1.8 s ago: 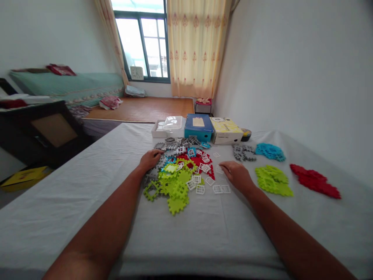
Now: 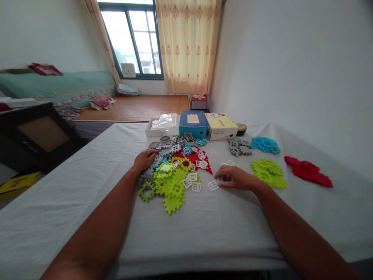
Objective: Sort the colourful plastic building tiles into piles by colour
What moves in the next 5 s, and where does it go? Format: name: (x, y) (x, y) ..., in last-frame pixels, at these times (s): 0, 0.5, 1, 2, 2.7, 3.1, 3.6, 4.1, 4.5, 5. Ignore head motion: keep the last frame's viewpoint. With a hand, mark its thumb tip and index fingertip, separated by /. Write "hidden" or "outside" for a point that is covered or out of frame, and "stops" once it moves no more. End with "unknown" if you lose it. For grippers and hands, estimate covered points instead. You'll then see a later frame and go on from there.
white window tile: (219, 181) (225, 166) hidden hidden hidden hidden hidden hidden hidden hidden
white window tile: (213, 186) (213, 186) (214, 185) (229, 165) hidden hidden hidden hidden hidden hidden
white window tile: (203, 164) (203, 164) (203, 164) (203, 164) (203, 164) (202, 170) (203, 169) (230, 159) hidden hidden
right hand: (220, 183)/(215, 180) (224, 172)/(220, 167) (215, 185)/(211, 184) (226, 166)/(225, 166) (208, 180)/(202, 174) (212, 171)/(206, 170) (202, 180)/(199, 176) (228, 158)/(225, 157) (204, 172)/(201, 165) (204, 179)/(203, 173)

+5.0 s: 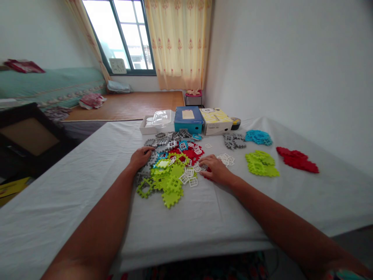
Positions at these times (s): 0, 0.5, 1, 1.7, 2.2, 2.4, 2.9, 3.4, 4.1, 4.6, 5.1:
white window tile: (198, 167) (198, 167) (202, 169) (220, 156) hidden hidden hidden hidden hidden hidden hidden
white window tile: hidden hidden hidden (206, 187) (205, 184) (223, 159) hidden hidden hidden hidden hidden
white window tile: hidden hidden hidden (199, 166) (199, 166) (199, 166) (200, 164) (214, 155) hidden hidden hidden
white window tile: hidden hidden hidden hidden hidden hidden (197, 169) (197, 169) (200, 168) (218, 155) hidden
right hand: (201, 173)/(199, 167) (202, 171)/(200, 168) (200, 175)/(198, 166) (215, 159)/(211, 155) (204, 183)/(205, 181) (219, 156)/(217, 158) (200, 167)/(200, 162) (212, 158)/(211, 158) (201, 171)/(200, 169) (213, 158)/(211, 154) (195, 181)/(192, 176)

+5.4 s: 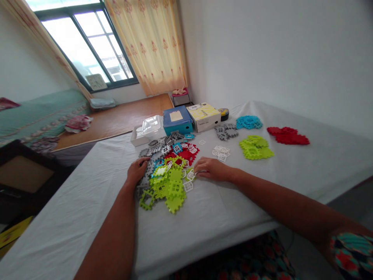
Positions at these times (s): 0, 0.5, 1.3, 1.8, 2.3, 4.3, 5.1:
red triangle tile: (212, 172) (212, 172) (212, 172) (212, 172) (212, 172) (273, 125) hidden
white window tile: (192, 174) (209, 153) hidden hidden hidden hidden hidden
white window tile: (189, 172) (189, 172) (214, 148) hidden hidden hidden hidden
left hand: (146, 162)/(149, 159) (146, 162)/(149, 159) (146, 162)/(149, 159) (146, 162)/(149, 159) (146, 162)/(150, 159) (146, 161)/(148, 158) (137, 157)/(145, 157)
right hand: (197, 174)/(196, 175) (207, 157)/(203, 152) (209, 150)/(207, 151) (219, 142)/(219, 142) (191, 195)/(187, 186) (262, 130)/(263, 124) (197, 178)/(190, 169)

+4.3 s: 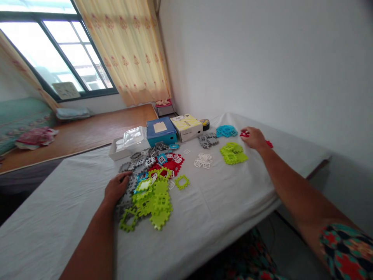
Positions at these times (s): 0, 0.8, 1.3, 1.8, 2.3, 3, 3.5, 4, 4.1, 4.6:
solid green square tile: hidden (163, 219) (163, 219) (163, 219) (163, 219) (163, 219) (162, 218) (176, 207) (178, 204) (180, 205)
left hand: (128, 177)/(131, 173) (118, 173)/(127, 172) (123, 175)/(129, 176) (122, 184)/(128, 180) (158, 197)/(161, 178) (148, 188)/(146, 177) (151, 205)/(156, 198) (172, 208)/(170, 192) (175, 203)/(173, 189) (166, 196)/(167, 190)
right hand: (238, 139)/(238, 133) (184, 189)/(176, 180) (184, 184)/(178, 179) (185, 185)/(180, 181) (183, 184)/(178, 180) (181, 183)/(176, 180) (185, 184)/(179, 185) (188, 181)/(182, 181) (188, 179)/(182, 178) (184, 181)/(180, 174)

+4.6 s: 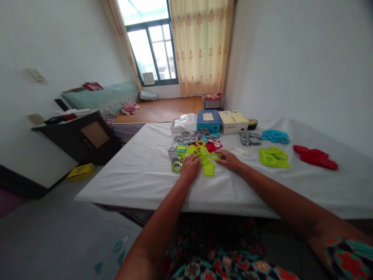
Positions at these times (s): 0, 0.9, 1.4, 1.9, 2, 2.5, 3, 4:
green square frame tile: (214, 156) (214, 157) (277, 157) hidden hidden hidden hidden hidden
green toothed tile: hidden hidden hidden (212, 160) (212, 160) (226, 148) hidden hidden
solid green toothed tile: hidden hidden hidden hidden hidden (211, 167) (211, 167) (274, 154)
right hand: (216, 161)/(214, 155) (212, 160)/(214, 154) (271, 157)/(279, 154) (211, 165)/(210, 159) (212, 164)/(210, 157) (228, 151)/(229, 150) (250, 153)/(251, 150) (272, 152)/(279, 150)

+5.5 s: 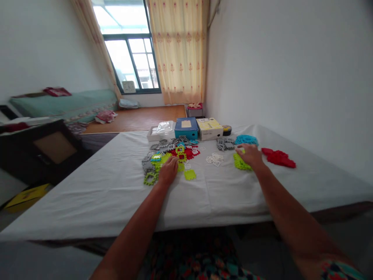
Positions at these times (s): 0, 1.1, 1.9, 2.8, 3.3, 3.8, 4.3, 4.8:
green toothed tile: hidden (167, 157) (188, 164) hidden hidden hidden hidden hidden
green open frame tile: hidden hidden hidden (180, 159) (181, 158) (180, 155) (173, 156) (186, 158)
left hand: (176, 162)/(179, 160) (168, 162)/(169, 160) (185, 170)/(191, 168) (164, 154)/(168, 151) (148, 162)/(147, 159) (161, 163)/(159, 155) (162, 160)/(164, 155) (161, 160)/(163, 159)
right hand: (234, 151)/(235, 149) (196, 155)/(195, 156) (192, 163)/(189, 161) (214, 149)/(212, 148) (185, 154)/(182, 154) (184, 158)/(181, 157) (175, 160)/(174, 155) (194, 145)/(195, 146)

